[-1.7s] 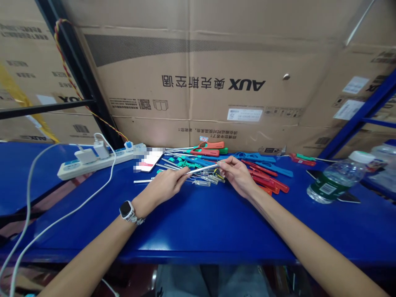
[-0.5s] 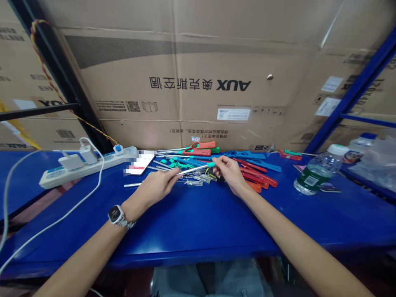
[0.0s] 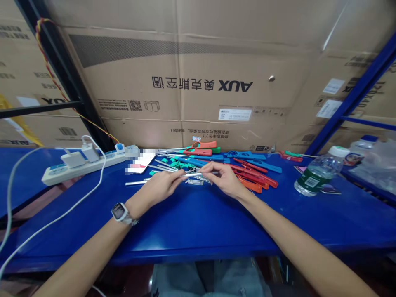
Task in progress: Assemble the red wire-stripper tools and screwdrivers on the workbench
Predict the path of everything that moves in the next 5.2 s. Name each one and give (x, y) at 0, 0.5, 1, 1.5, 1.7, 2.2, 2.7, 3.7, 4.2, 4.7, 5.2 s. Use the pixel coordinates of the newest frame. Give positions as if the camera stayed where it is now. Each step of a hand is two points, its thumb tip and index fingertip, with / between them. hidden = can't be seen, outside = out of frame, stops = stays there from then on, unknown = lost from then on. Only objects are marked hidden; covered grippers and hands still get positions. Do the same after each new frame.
metal tube with green collar: (194, 174) (214, 168) (209, 169) (211, 169) (212, 168) (209, 171) (211, 170) (221, 139) (169, 157) (154, 200) (154, 200)
red lighter-style tool body: hidden (184, 178) (183, 180) (184, 181) (184, 182) (183, 182) (186, 179) (193, 170) (203, 181) (194, 195) (202, 194)
left hand: (184, 176)/(182, 180) (190, 180)/(188, 170) (187, 181)/(184, 186) (190, 182)/(189, 186) (191, 182)/(187, 189) (188, 183)/(185, 188) (186, 185)/(187, 182) (197, 177)/(191, 190) (164, 175)/(165, 189) (199, 166)/(190, 178) (202, 198)/(198, 193)
right hand: (203, 169)/(207, 170) (195, 168)/(203, 175) (192, 169)/(196, 174) (195, 169)/(200, 176) (196, 169)/(201, 176) (192, 174)/(195, 177) (184, 180)/(192, 179) (197, 167)/(196, 174) (195, 181)/(192, 182) (200, 184)/(195, 178) (215, 174)/(215, 171)

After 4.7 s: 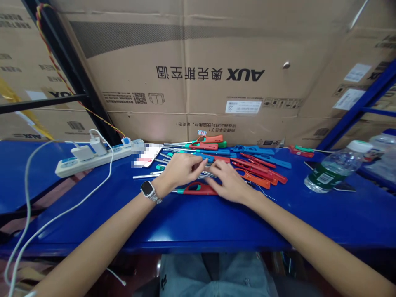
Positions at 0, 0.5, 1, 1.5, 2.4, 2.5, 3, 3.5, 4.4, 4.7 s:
metal tube with green collar: (175, 191) (175, 191) (175, 191) (175, 191) (175, 191) (175, 191) (175, 191) (152, 192) (138, 192) (134, 195)
black and yellow screwdriver: (221, 166) (222, 165) (201, 145) (200, 155) (227, 153) (228, 153) (227, 152) (233, 150) (218, 158) (214, 158)
left hand: (206, 161)/(196, 173) (208, 193)/(204, 188) (199, 167)/(199, 169) (184, 156)/(185, 160) (201, 176)/(198, 173) (202, 173)/(199, 174) (200, 173)/(201, 176) (217, 195)/(212, 186) (207, 190)/(201, 185) (207, 190)/(201, 185)
right hand: (207, 179)/(202, 173) (221, 169)/(222, 166) (192, 149)/(198, 142) (188, 157)/(195, 159) (217, 151)/(220, 154) (217, 151)/(220, 153) (213, 152)/(218, 155) (220, 147)/(225, 153) (205, 159)/(213, 162) (202, 160)/(209, 161)

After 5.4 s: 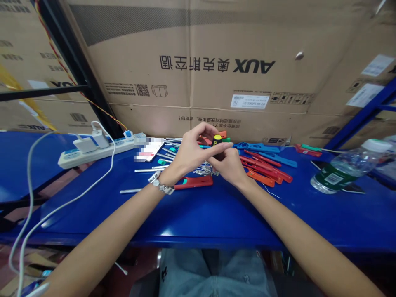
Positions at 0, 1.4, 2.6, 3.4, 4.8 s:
metal tube with green collar: (136, 191) (136, 191) (152, 173) (143, 188) (131, 183)
left hand: (229, 145)/(218, 139) (227, 139)/(217, 136) (206, 180)/(205, 172) (209, 188)/(203, 183) (196, 149)/(195, 141)
right hand: (202, 155)/(206, 156) (201, 162)/(214, 159) (201, 162)/(210, 160) (201, 161)/(211, 157) (204, 157)/(215, 162)

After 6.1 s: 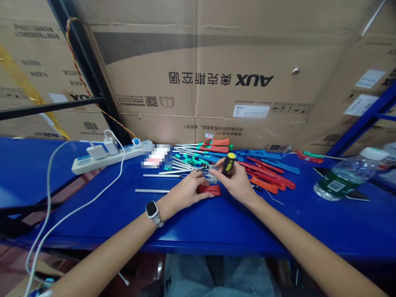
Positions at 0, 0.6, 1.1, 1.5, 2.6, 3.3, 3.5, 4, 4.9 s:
metal tube with green collar: (155, 191) (156, 192) (156, 192) (156, 192) (155, 193) (152, 191) (163, 177) (185, 138) hidden
red lighter-style tool body: (206, 190) (207, 190) (207, 190) (207, 190) (206, 190) (206, 187) (214, 181) (214, 143) (217, 142)
black and yellow screwdriver: (228, 166) (224, 161) (219, 160) (220, 159) (234, 152) (234, 175) (242, 182) stops
left hand: (215, 195)/(211, 189) (215, 195)/(209, 189) (215, 194)/(210, 188) (215, 194)/(209, 189) (215, 194)/(208, 189) (206, 192)/(202, 186) (214, 185)/(211, 179) (205, 144)/(211, 139) (217, 152)/(223, 150)
right hand: (209, 170)/(217, 170) (213, 170)/(221, 172) (216, 167)/(217, 172) (214, 168)/(216, 165) (224, 155)/(232, 160) (229, 174)/(237, 179) (220, 171)/(224, 169) (218, 146)/(217, 143) (241, 153)/(230, 150)

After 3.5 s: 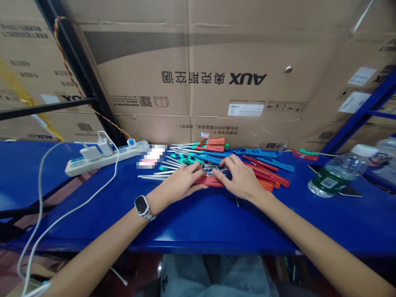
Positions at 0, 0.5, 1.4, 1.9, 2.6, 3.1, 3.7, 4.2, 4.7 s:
metal tube with green collar: (155, 178) (176, 139) hidden hidden hidden hidden hidden hidden hidden
red lighter-style tool body: (208, 181) (209, 142) stops
red plastic handle half-shell: hidden hidden (263, 164) (252, 166) (253, 159) (249, 160) (207, 189) stops
left hand: (208, 185)/(206, 179) (201, 143)/(206, 138) (212, 152)/(218, 150) (242, 167)/(242, 165) (246, 154)/(248, 155) (247, 163)/(246, 154) (202, 191)/(200, 181) (182, 164)/(184, 166) (183, 166)/(185, 166)
right hand: (214, 171)/(219, 168) (213, 145)/(213, 143) (236, 153)/(225, 150) (256, 172)/(253, 166) (259, 160)/(255, 159) (256, 157)/(251, 157) (212, 192)/(213, 185) (204, 171)/(206, 172) (203, 167)/(201, 164)

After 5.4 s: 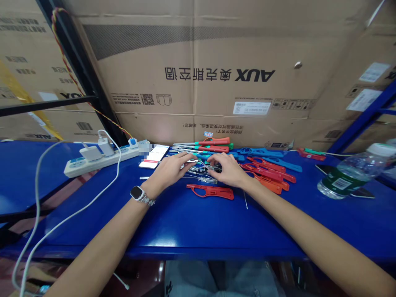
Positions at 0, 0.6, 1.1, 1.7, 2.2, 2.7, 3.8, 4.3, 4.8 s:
small clear canister with thin tube: hidden hidden hidden (209, 166) (210, 172) (216, 170) (208, 173) (218, 171) (215, 176)
left hand: (195, 163)/(196, 161) (194, 159)/(196, 157) (193, 157)/(197, 153) (195, 158)/(195, 159) (195, 152)/(197, 156) (196, 154)/(196, 157) (197, 151)/(197, 158) (201, 171)/(201, 171) (197, 172)/(196, 176)
right hand: (209, 171)/(208, 165) (215, 164)/(212, 162) (209, 159)/(209, 160) (211, 156)/(205, 152) (218, 171)/(209, 146) (216, 158)/(214, 161) (204, 174)/(203, 162) (225, 171)/(217, 171) (217, 186)/(215, 182)

